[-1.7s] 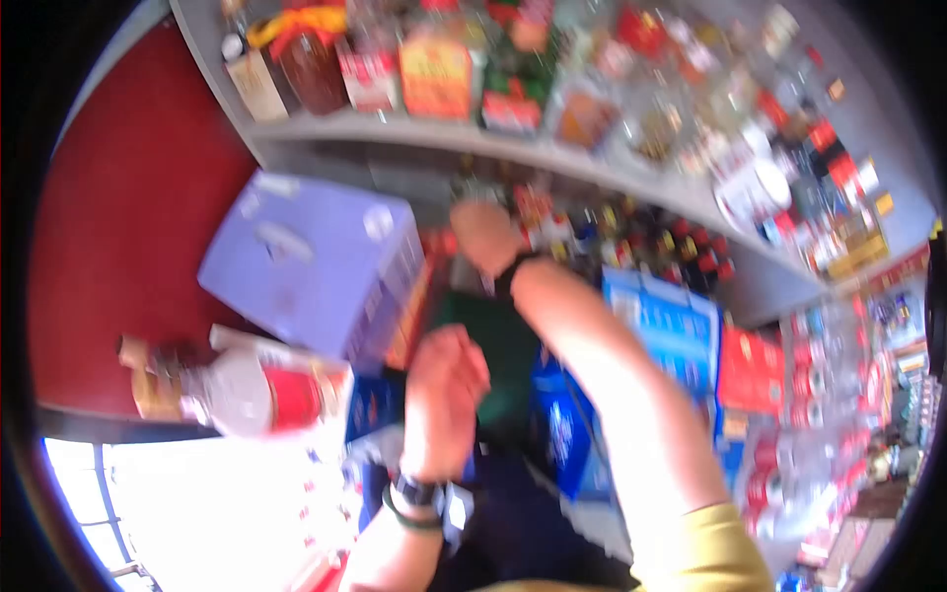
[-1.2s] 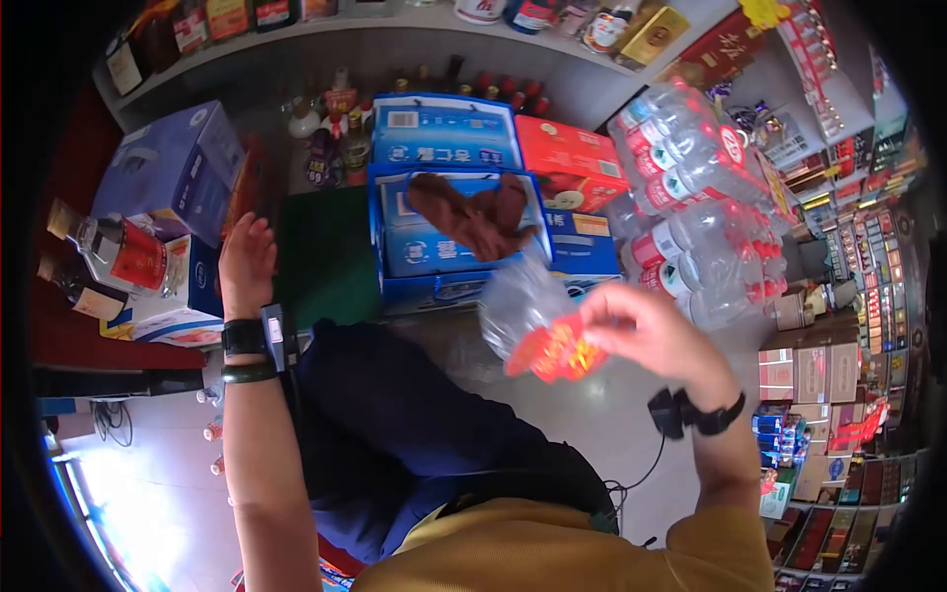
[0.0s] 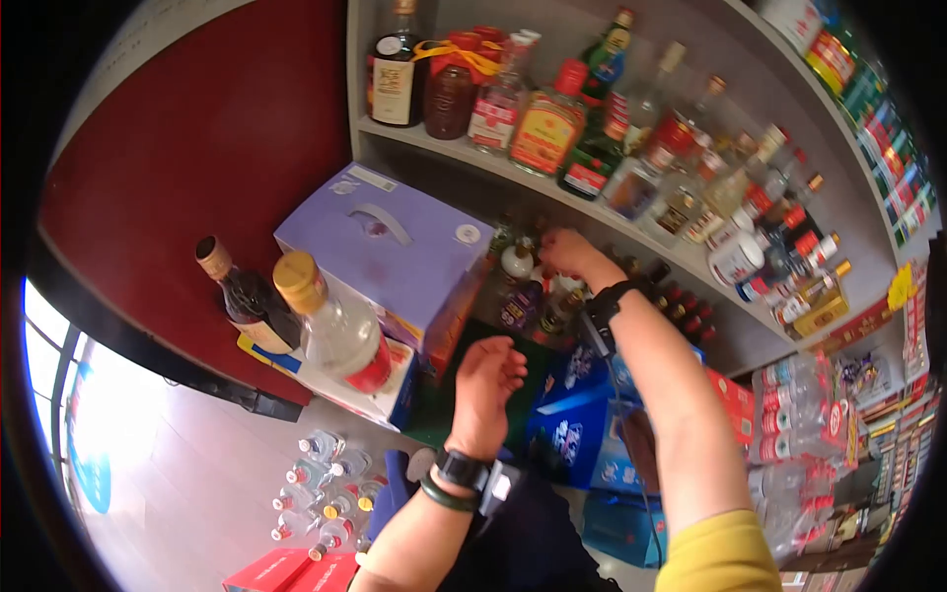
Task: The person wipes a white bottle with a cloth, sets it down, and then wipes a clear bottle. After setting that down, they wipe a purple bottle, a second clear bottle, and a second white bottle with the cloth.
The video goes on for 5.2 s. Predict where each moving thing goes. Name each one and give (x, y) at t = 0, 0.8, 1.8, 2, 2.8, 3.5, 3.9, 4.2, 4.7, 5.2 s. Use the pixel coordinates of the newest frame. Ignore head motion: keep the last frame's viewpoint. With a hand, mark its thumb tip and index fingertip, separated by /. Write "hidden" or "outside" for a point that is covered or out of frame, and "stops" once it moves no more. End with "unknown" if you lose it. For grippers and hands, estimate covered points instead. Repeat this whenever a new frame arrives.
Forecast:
white bottle with gold cap: (516, 262) (509, 259) (558, 591) (519, 542) (503, 523) hidden hidden hidden (486, 540) (497, 529)
brown cloth: (639, 447) (639, 447) (639, 447) (639, 447) (675, 471) (516, 584) outside outside (539, 461) (506, 530)
left hand: (500, 346)/(508, 340) (511, 335)/(521, 330) (568, 586)/(512, 541) (551, 580)/(484, 533) (543, 560)/(471, 515) (549, 590)/(527, 563) (518, 566)/(499, 537) (519, 563)/(496, 531) (542, 556)/(460, 527) (533, 560)/(517, 535)
right hand: (536, 261)/(542, 250) (519, 246)/(516, 240) outside (704, 529)/(710, 495) (741, 473)/(732, 464) outside outside outside (633, 456)/(596, 446) outside/(549, 568)

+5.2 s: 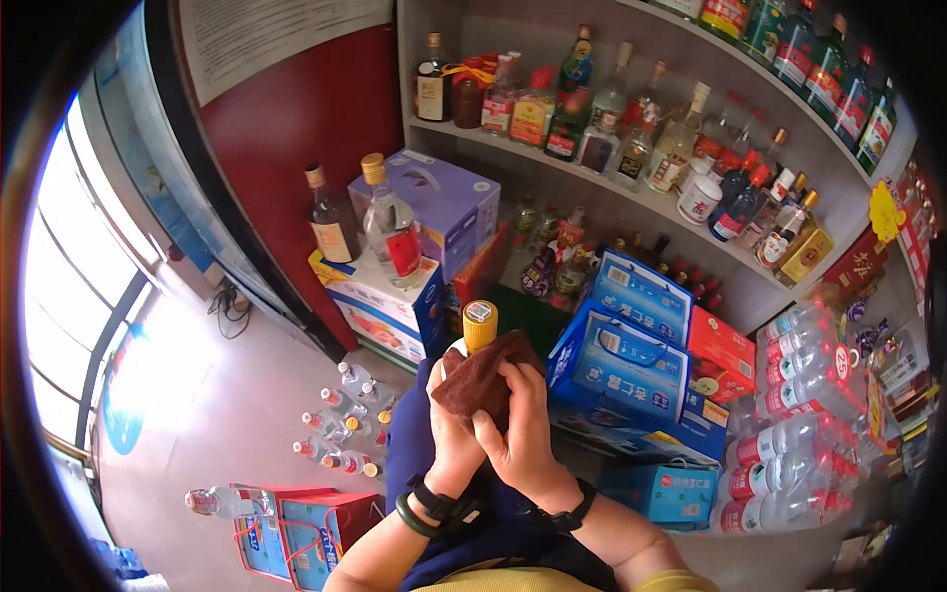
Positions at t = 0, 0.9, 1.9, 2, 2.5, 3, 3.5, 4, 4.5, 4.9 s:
white bottle with gold cap: (471, 352) (488, 392) (508, 371) (501, 374) (536, 398) (516, 400) (536, 411) (539, 406) (540, 410) (541, 388)
brown cloth: (485, 379) (523, 353) (516, 402) (520, 405) (570, 358) (553, 377) (566, 366) (579, 375) (552, 358) (566, 340)
left hand: (498, 389)/(484, 353) (514, 436)/(458, 363) (538, 417)/(492, 368) (538, 423)/(477, 367) (530, 450)/(527, 358) (536, 419)/(480, 384) (530, 456)/(533, 365) (546, 443)/(503, 388) (529, 452)/(536, 367) (546, 439)/(507, 379)
right hand: (472, 413)/(499, 362) (460, 309)/(444, 330) (527, 389)/(549, 341) (535, 379)/(538, 341) (580, 359)/(555, 337) (544, 371)/(536, 345) (558, 377)/(539, 349) (582, 378)/(568, 351) (551, 407)/(527, 346) (542, 366)/(546, 335)

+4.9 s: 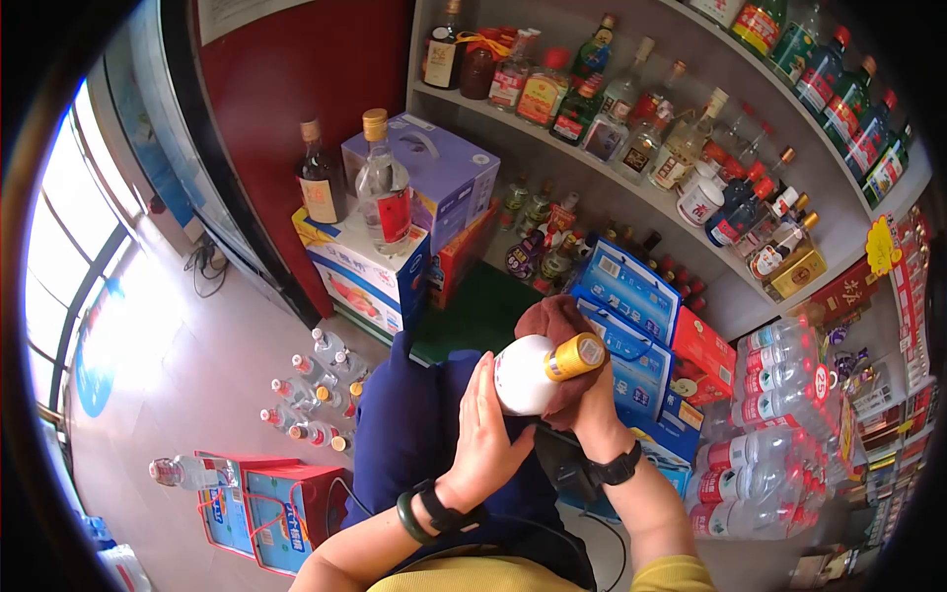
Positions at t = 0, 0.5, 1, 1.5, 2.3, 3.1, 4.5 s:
white bottle with gold cap: (530, 373) (562, 443) (553, 408) (557, 392) (529, 386) (499, 368) (455, 466)
brown cloth: (559, 326) (516, 414) (557, 364) (584, 410) (568, 352) (531, 314) (540, 377)
left hand: (528, 427)/(495, 360) (528, 446)/(533, 389) (535, 445)/(539, 360) (553, 422)/(526, 351) (533, 412)/(505, 354) (517, 413)/(486, 333) (522, 452)/(502, 389)
right hand: (533, 350)/(540, 318) (507, 418)/(479, 420) (568, 383)/(549, 360) (569, 400)/(599, 353) (544, 379)/(560, 336) (553, 305)/(539, 305) (569, 326)/(572, 309)

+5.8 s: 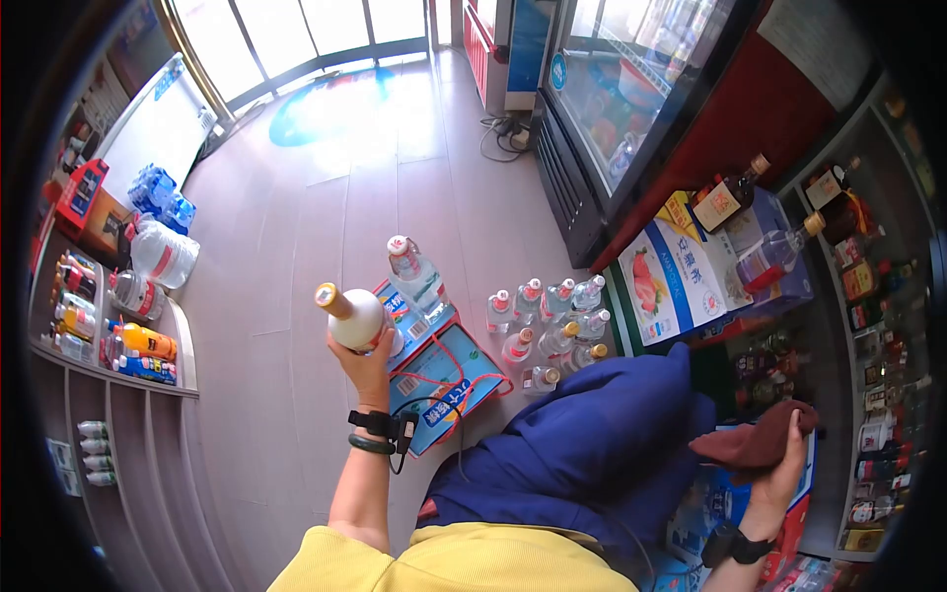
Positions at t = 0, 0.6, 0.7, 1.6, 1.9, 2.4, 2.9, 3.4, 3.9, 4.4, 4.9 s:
white bottle with gold cap: (357, 318) (357, 314) (362, 316) (395, 330) stops
brown cloth: (755, 440) (752, 462) (757, 469) (766, 506) stops
clear bottle with gold cap and yellow label: (772, 319) (772, 319) (772, 319) (772, 319) (772, 319) (772, 319) (777, 323) (782, 328) (794, 411) (732, 416) (740, 412)
left hand: (388, 331)/(335, 319) (390, 332)/(330, 315) (383, 344)/(326, 330) (822, 414)/(845, 368) (823, 360)/(825, 339) (793, 371)/(793, 363) (794, 356)/(789, 357) (798, 363)/(795, 361) (772, 436)/(796, 382) (747, 465)/(762, 412) (759, 458)/(767, 408)
right hand: (800, 418)/(790, 406) (805, 451)/(798, 438) (807, 462)/(800, 451) (788, 521)/(799, 506) (847, 414)/(844, 402) (799, 314)/(806, 306) (791, 309)/(793, 304) (804, 323)/(806, 321) (849, 406)/(853, 395) (836, 490)/(854, 463) (775, 502)/(778, 495)

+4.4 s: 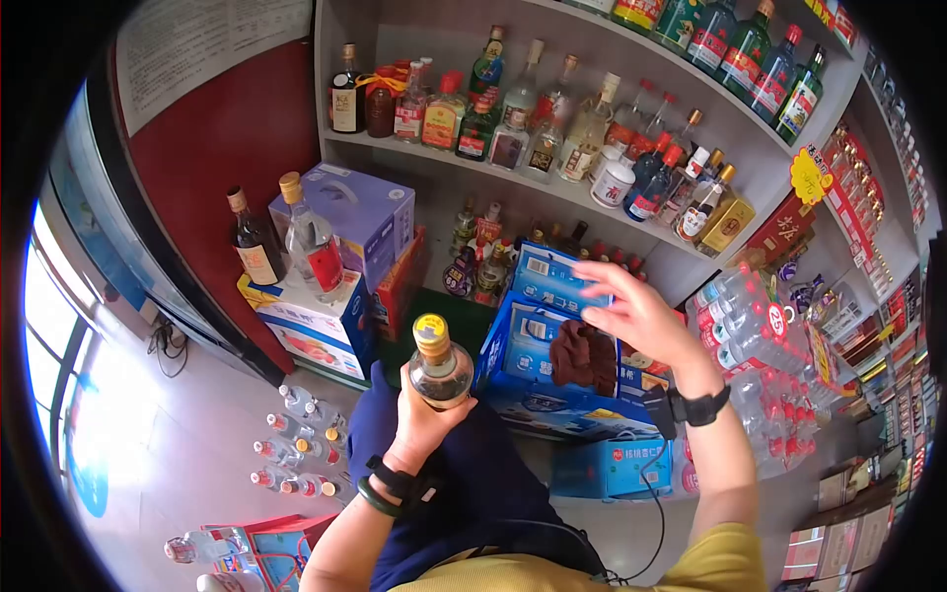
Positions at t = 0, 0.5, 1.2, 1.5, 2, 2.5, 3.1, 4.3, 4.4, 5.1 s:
brown cloth: (583, 357) (579, 351) (490, 363) (472, 326) (481, 427) (477, 386) (532, 394) (558, 337) (562, 314) (468, 345)
clear bottle with gold cap and yellow label: (440, 369) (443, 356) (475, 338) (484, 356) (544, 423) (536, 410) (500, 349) (457, 348) (469, 350) (476, 367)
left hand: (474, 403)/(431, 358) (479, 385)/(432, 349) (497, 376)/(459, 340) (507, 387)/(465, 334) (507, 451)/(524, 395) (512, 441)/(520, 364) (512, 384)/(470, 349) (478, 384)/(427, 348) (486, 387)/(438, 348) (492, 391)/(447, 353)
right hand: (584, 317)/(579, 267) (581, 347)/(578, 337) (501, 341)/(495, 308) (499, 319)/(479, 298) (496, 441)/(462, 447) (509, 383)/(484, 363) (540, 394)/(545, 368) (577, 335)/(571, 319) (581, 313)/(573, 282) (484, 286)/(468, 289)

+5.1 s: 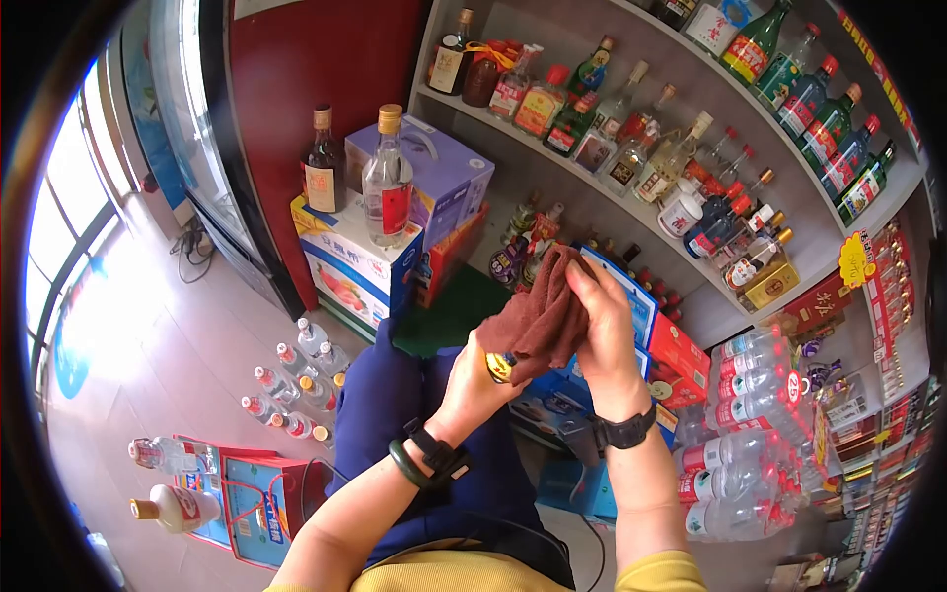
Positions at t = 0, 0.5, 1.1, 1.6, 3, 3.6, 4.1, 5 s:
brown cloth: (540, 315) (616, 297) (539, 351) (504, 324) (592, 341) (576, 355) (557, 346) (570, 339)
clear bottle with gold cap and yellow label: (518, 348) (533, 350) (522, 339) (516, 359) (494, 350) (497, 349) (491, 344) (524, 375)
left hand: (533, 374)/(500, 324) (536, 385)/(505, 332) (537, 369)/(499, 324) (522, 395)/(518, 343) (509, 393)/(488, 331) (513, 393)/(492, 331) (507, 390)/(488, 331) (538, 394)/(528, 344)
right hand: (576, 260)/(557, 261) (658, 263)/(620, 242) (522, 357)/(535, 299) (535, 353)/(520, 298) (638, 340)/(650, 295) (606, 318)/(607, 287) (587, 354)/(593, 345) (598, 318)/(584, 296)

